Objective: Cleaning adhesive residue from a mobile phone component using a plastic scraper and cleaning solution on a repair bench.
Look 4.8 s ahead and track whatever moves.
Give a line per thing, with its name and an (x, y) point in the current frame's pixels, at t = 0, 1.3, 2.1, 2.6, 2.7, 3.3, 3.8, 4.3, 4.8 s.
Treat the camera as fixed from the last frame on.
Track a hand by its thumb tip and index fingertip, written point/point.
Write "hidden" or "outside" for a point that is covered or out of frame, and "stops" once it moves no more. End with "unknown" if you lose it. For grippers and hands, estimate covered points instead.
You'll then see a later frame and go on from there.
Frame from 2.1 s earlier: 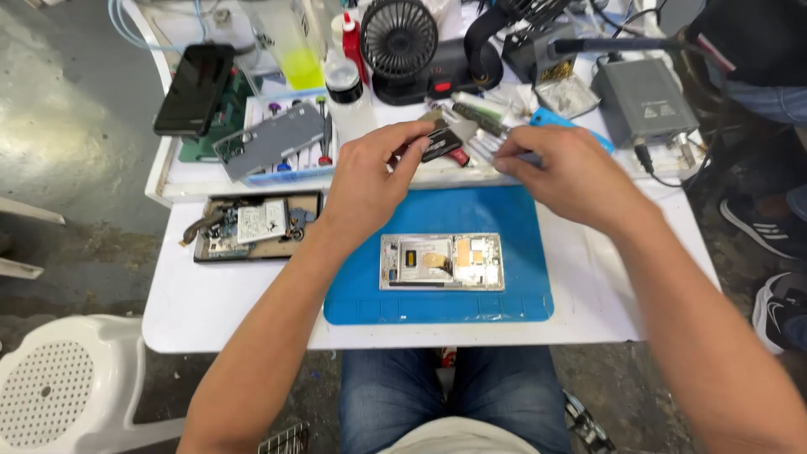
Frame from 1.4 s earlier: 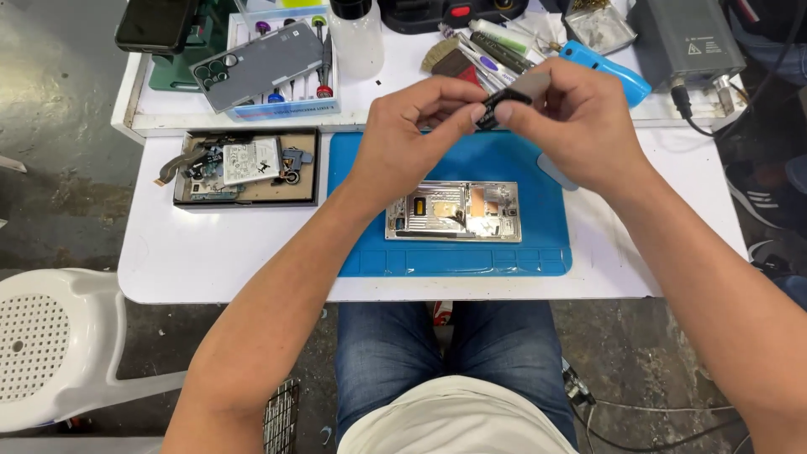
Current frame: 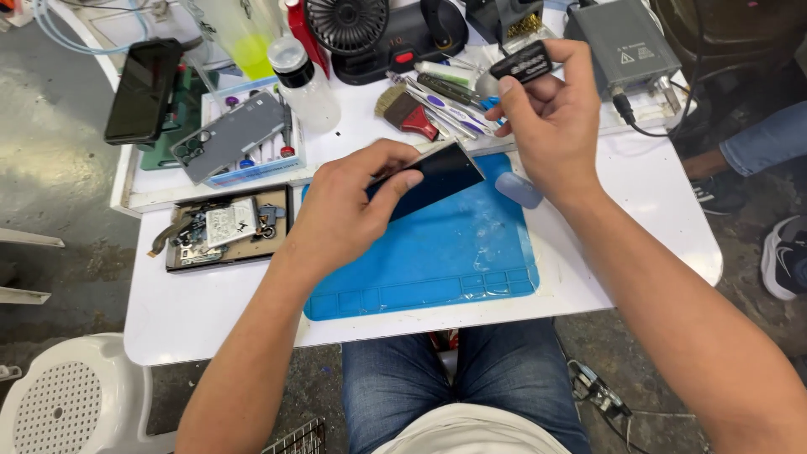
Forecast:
smartphone frame with black screen: (422, 184) (396, 232) (426, 226) stops
black-handled metal pry tool: (520, 66) (497, 219) (453, 173) (475, 186) (476, 191) (472, 199) (468, 196) (459, 195) (456, 189)
left hand: (416, 175)/(417, 161) (413, 237)/(340, 182) (465, 262)/(397, 175) (474, 264)/(396, 195) (475, 264)/(399, 195) (477, 263)/(404, 194) (477, 262)/(403, 195) (477, 267)/(405, 195) (474, 269)/(401, 190)
right hand: (505, 80)/(534, 60) (460, 215)/(462, 202) (422, 181)/(422, 167) (448, 187)/(456, 190) (450, 190)/(459, 190) (447, 190)/(453, 185) (444, 189)/(451, 182) (436, 181)/(439, 184) (434, 177)/(442, 177)

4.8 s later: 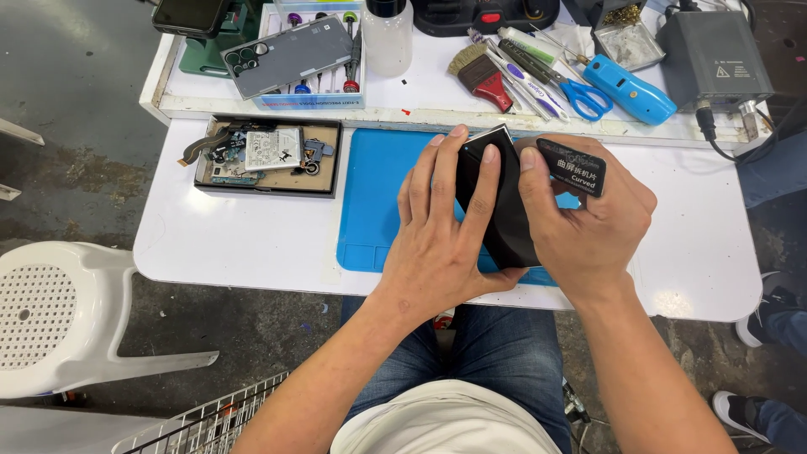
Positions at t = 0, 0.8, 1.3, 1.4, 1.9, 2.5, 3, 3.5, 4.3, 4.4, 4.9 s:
smartphone frame with black screen: (501, 201) (500, 201) (499, 200) (499, 200) (499, 202) (498, 203) (499, 208) (472, 222) (480, 232) stops
black-handled metal pry tool: (566, 164) (561, 149) (558, 137) (557, 134) (552, 121) (547, 138) (547, 126) (494, 155) stops
translucent plastic scraper card: (583, 180) (583, 180) (583, 180) (583, 180) (583, 180) (583, 180) (583, 180) (583, 180) (574, 174) (562, 166) (503, 174)
left hand: (529, 255)/(493, 155) (529, 257)/(495, 154) (533, 257)/(492, 153) (533, 257)/(494, 152) (530, 262)/(493, 151) (529, 263)/(489, 152) (528, 271)/(487, 151) (503, 292)/(460, 164) (500, 302)/(471, 177) (503, 303)/(473, 178) (499, 302)/(464, 177)
right hand: (534, 148)/(542, 150) (532, 143)/(536, 154) (528, 136)/(534, 149) (527, 135)/(531, 147) (522, 131)/(526, 138) (518, 139)/(522, 141) (522, 133)/(528, 152) (606, 148)/(604, 161) (561, 179)/(570, 174) (551, 166)/(547, 189) (489, 168)/(500, 203)

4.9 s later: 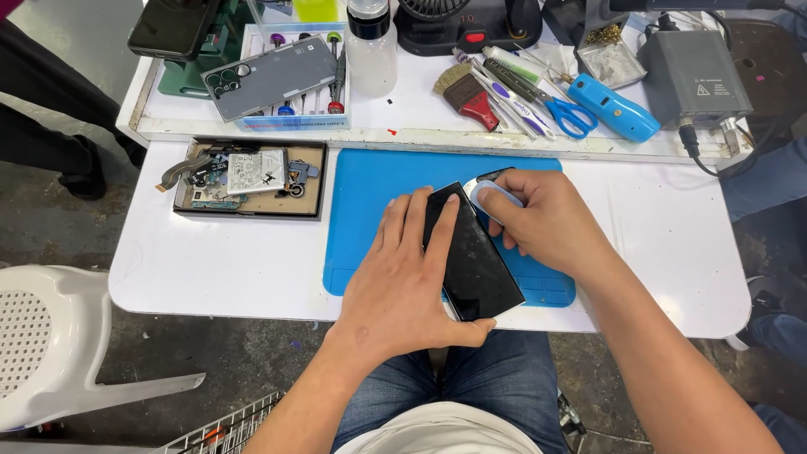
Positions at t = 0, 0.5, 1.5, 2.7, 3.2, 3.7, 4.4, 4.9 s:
smartphone frame with black screen: (470, 253) (468, 258) (467, 258) (465, 259) (468, 260) (476, 265) (381, 263) (464, 271)
black-handled metal pry tool: (485, 180) (485, 180) (485, 180) (485, 180) (485, 180) (510, 197) (558, 185) (576, 102)
translucent plastic scraper card: (494, 197) (490, 204) (486, 204) (480, 202) (483, 201) (506, 217) stops
left hand: (493, 326)/(455, 199) (490, 332)/(453, 204) (488, 332)/(452, 204) (490, 332)/(452, 202) (489, 333)/(453, 199) (507, 337)/(476, 195) (254, 271)/(413, 192) (500, 351)/(464, 198)
right hand: (479, 189)/(491, 224) (473, 197)/(490, 229) (473, 203)/(493, 230) (472, 199)/(496, 225) (471, 196)/(491, 224) (521, 212)/(503, 185) (573, 188)/(574, 171) (592, 94)/(606, 104)

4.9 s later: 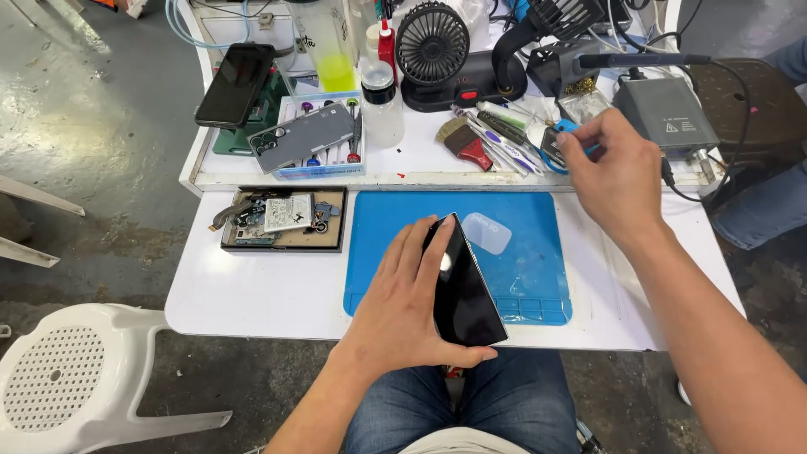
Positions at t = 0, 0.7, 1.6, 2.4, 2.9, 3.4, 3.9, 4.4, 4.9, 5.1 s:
black-handled metal pry tool: (551, 143) (532, 158) stops
right hand: (565, 136)/(578, 143) (473, 228)/(487, 246) (470, 235)/(488, 258) (470, 234)/(489, 255) (468, 233)/(487, 252) (467, 226)/(490, 249) (474, 230)/(477, 248) (474, 228)/(477, 247) (467, 224)/(477, 243) (469, 228)/(479, 250)

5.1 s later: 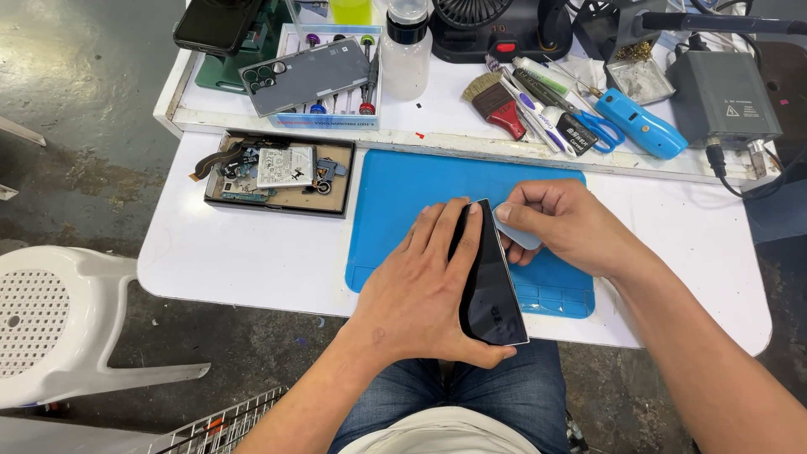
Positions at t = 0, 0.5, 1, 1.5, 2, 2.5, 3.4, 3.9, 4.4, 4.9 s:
smartphone frame with black screen: (487, 275) (487, 278) (486, 278) (486, 279) (482, 280) (480, 280) (480, 281) (482, 284) (458, 286) (458, 286)
translucent plastic scraper card: (516, 227) (513, 219) (515, 208) (516, 206) (512, 222) (510, 233) (510, 218) stops
left hand: (515, 357)/(481, 209) (515, 356)/(482, 213) (511, 357)/(482, 214) (512, 357)/(482, 215) (511, 356)/(478, 213) (511, 358)/(479, 214) (508, 359)/(479, 218) (513, 361)/(479, 213) (473, 270)/(455, 175) (429, 93)/(395, 67)
right hand: (497, 208)/(505, 234) (494, 205)/(501, 232) (490, 204)/(499, 228) (489, 200)/(495, 225) (491, 206)/(502, 234) (492, 210)/(504, 235) (487, 205)/(497, 229) (473, 102)/(489, 110) (392, 50)/(439, 36) (386, 48)/(435, 29)

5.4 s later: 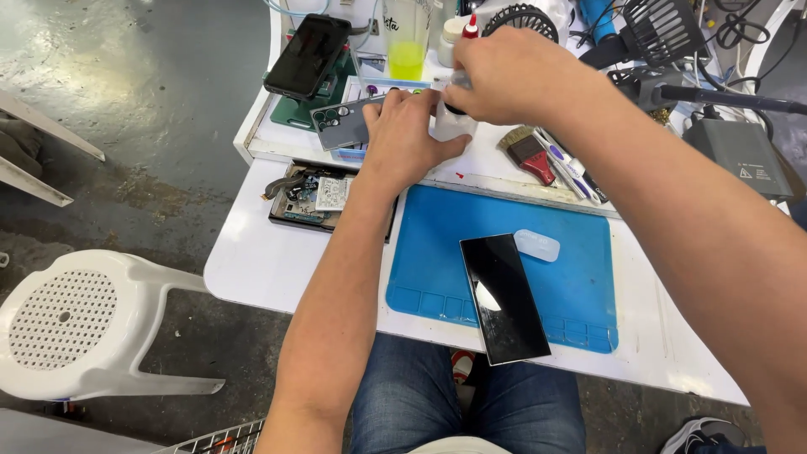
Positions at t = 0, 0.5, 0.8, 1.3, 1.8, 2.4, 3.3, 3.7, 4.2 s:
smartphone frame with black screen: (503, 298) (503, 298) (503, 298) (503, 298) (509, 308) (489, 282) (498, 280) (496, 281) (490, 282)
bottle pump cap with tube: (458, 91) (459, 85) (459, 80) (461, 74) (514, 77) (594, 81) (566, 180) (581, 175) (570, 90)
left hand: (470, 138)/(442, 108) (480, 130)/(458, 98) (455, 157)/(426, 127) (466, 141)/(436, 96) (539, 396)/(516, 248) (518, 347)/(470, 220) (523, 350)/(475, 220) stops
right hand: (444, 94)/(466, 70) (459, 101)/(436, 34) (424, 113)/(459, 87) (447, 92)/(456, 73) unknown

